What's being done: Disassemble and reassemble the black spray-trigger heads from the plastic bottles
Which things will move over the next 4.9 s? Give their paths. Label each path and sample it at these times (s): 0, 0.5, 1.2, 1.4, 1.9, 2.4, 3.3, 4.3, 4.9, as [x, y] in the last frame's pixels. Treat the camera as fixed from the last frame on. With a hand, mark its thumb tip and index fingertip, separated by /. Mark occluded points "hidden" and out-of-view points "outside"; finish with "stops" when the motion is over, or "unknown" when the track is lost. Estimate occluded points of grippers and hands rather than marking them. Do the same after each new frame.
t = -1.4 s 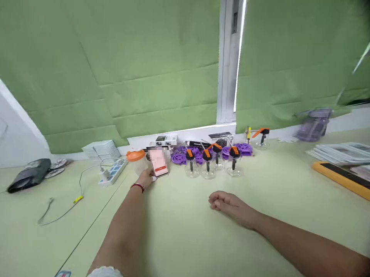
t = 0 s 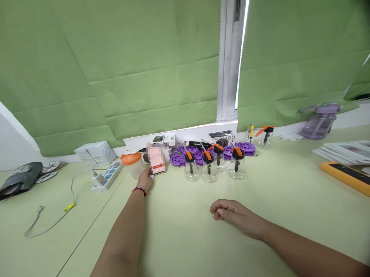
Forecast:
clear plastic bottle body: [191, 172] [191, 172] [194, 171] [196, 183] [203, 229] [205, 221] [202, 220] [201, 215] [221, 211]
black spray head with metal nozzle: [189, 158] [189, 158] [191, 157] [187, 164] [205, 195] [202, 187] [200, 188] [194, 186] [196, 186]
orange trigger lever: [189, 155] [189, 155] [190, 155] [185, 161] [218, 200] [215, 192] [212, 191] [206, 185] [203, 176]
black pump cylinder: [191, 168] [191, 168] [193, 166] [192, 177] [202, 220] [203, 213] [201, 212] [199, 209] [213, 203]
left hand: [154, 175]/[154, 171] [158, 181]/[155, 178] [199, 169]/[191, 161] [196, 176]/[189, 164] [204, 194]/[205, 187] [202, 183]/[204, 184] [200, 183]/[202, 184] [194, 180]/[196, 180] [192, 179]/[192, 176]
right hand: [219, 210]/[213, 214] [221, 212]/[215, 217] [222, 216]/[217, 220] [227, 203]/[218, 205] [225, 183]/[228, 192] [221, 178]/[224, 188] [221, 180]/[222, 183] [221, 189]/[220, 189] [227, 190]/[217, 202]

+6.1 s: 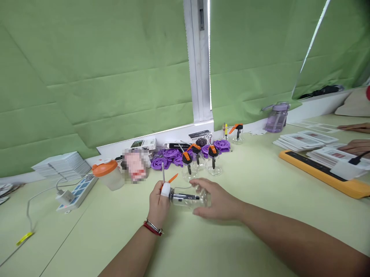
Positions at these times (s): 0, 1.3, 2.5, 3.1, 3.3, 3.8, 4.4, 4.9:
clear plastic bottle body: [195, 198] [246, 168] stops
black spray head with metal nozzle: [171, 195] [168, 194] [186, 199] [182, 197] stops
orange trigger lever: [173, 178] [169, 179] [195, 220] [192, 216] stops
black pump cylinder: [188, 198] [185, 188] [197, 198] [193, 195] stops
left hand: [170, 184]/[171, 192] [168, 183]/[167, 190] [192, 204]/[188, 195] [189, 200]/[188, 204] stops
right hand: [195, 210]/[189, 186] [239, 178]/[255, 161] [200, 202]/[198, 202] [198, 197]/[193, 190] [197, 198]/[191, 190] [195, 197]/[193, 196] stops

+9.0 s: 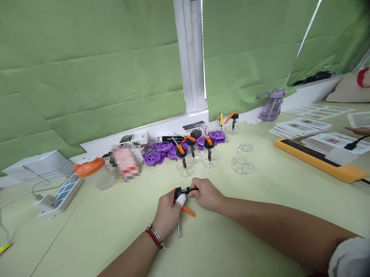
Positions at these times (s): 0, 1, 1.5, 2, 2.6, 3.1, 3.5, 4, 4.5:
black spray head with metal nozzle: [177, 192] [178, 193] [176, 193] [174, 192] [176, 190] [176, 191] [156, 188] [157, 190] [147, 194]
orange trigger lever: [188, 211] [188, 211] [186, 211] [182, 215] [183, 212] [182, 211] [161, 203] [163, 204] [149, 203]
black pump cylinder: [191, 189] [193, 190] [193, 189] [191, 191] [191, 188] [192, 188] [204, 181] stops
left hand: [184, 195]/[183, 202] [183, 195]/[182, 202] [183, 195]/[181, 202] [185, 190]/[181, 192] [187, 190]/[186, 189] [187, 187]/[183, 189] [163, 182]/[160, 185] [163, 185]/[163, 180] [173, 198]/[180, 189]
right hand: [192, 194]/[193, 193] [192, 193]/[191, 190] [192, 194]/[192, 191] [189, 197]/[187, 192] [187, 194]/[186, 192] [191, 193]/[189, 191] [203, 187]/[201, 186] [205, 185]/[204, 181] [204, 183]/[206, 182]

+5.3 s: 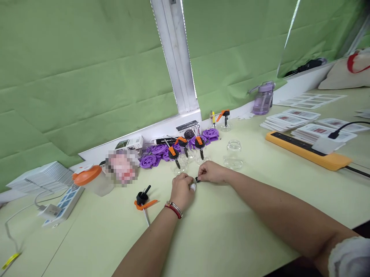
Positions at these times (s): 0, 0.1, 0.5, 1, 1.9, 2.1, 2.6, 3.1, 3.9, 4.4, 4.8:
black spray head with metal nozzle: [142, 198] [142, 198] [142, 198] [142, 198] [142, 198] [142, 198] [142, 198] [145, 192] [172, 204] [177, 208] [174, 207]
orange trigger lever: [146, 205] [146, 205] [146, 205] [146, 205] [146, 205] [146, 205] [146, 205] [154, 203] [165, 207] [169, 212] [166, 232]
small metal spring: hidden hidden [195, 180] [193, 177] [197, 176] [196, 176] [200, 173] [199, 175] stops
left hand: [193, 184]/[196, 182] [192, 183]/[196, 182] [188, 184]/[192, 183] [185, 182]/[190, 181] [187, 178]/[195, 177] [187, 176]/[194, 174] [193, 175]/[197, 175] [152, 186]/[144, 185] [174, 211]/[176, 202] [181, 217]/[182, 209] [182, 218]/[182, 207]
right hand: [199, 180]/[199, 179] [199, 179]/[200, 178] [203, 177]/[203, 177] [203, 181]/[199, 178] [202, 182]/[198, 177] [201, 182]/[199, 178] [201, 174]/[201, 176] [200, 174]/[201, 177] [180, 204]/[174, 190] [184, 223]/[174, 196] [188, 232]/[171, 203]

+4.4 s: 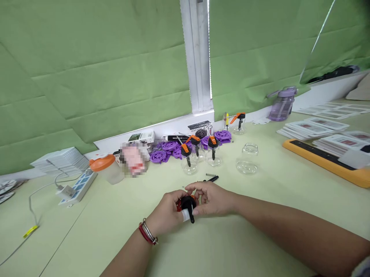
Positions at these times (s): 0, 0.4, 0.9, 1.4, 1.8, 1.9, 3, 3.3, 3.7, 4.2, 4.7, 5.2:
black spray head with metal nozzle: [188, 203] [186, 202] [187, 202] [189, 203] [190, 207] [189, 210] [159, 186] [167, 186] [176, 165] [173, 164] [140, 188] [137, 208]
orange trigger lever: [179, 206] [175, 225] [176, 226] [177, 230] [177, 233] [173, 234] [156, 203] [163, 208] [160, 197] [157, 200] stops
short thin metal tube: hidden hidden hidden hidden hidden hidden [171, 191] [179, 195] stops
left hand: [192, 212]/[193, 205] [193, 213]/[193, 203] [193, 212]/[195, 204] [195, 215]/[194, 210] [196, 218]/[195, 215] [197, 223]/[195, 219] [164, 192]/[164, 186] [169, 197]/[168, 191] [165, 186]/[163, 190] [153, 180]/[155, 172] [147, 181]/[147, 176] [137, 204]/[141, 199]
right hand: [196, 218]/[185, 192] [200, 228]/[183, 198] [203, 229]/[183, 200] [198, 217]/[187, 202] [197, 212]/[187, 198] [199, 217]/[186, 204] [173, 186]/[174, 192] [173, 185]/[177, 192] [182, 167]/[180, 170] [180, 172]/[176, 172] [155, 196]/[149, 188] [183, 165]/[188, 153]

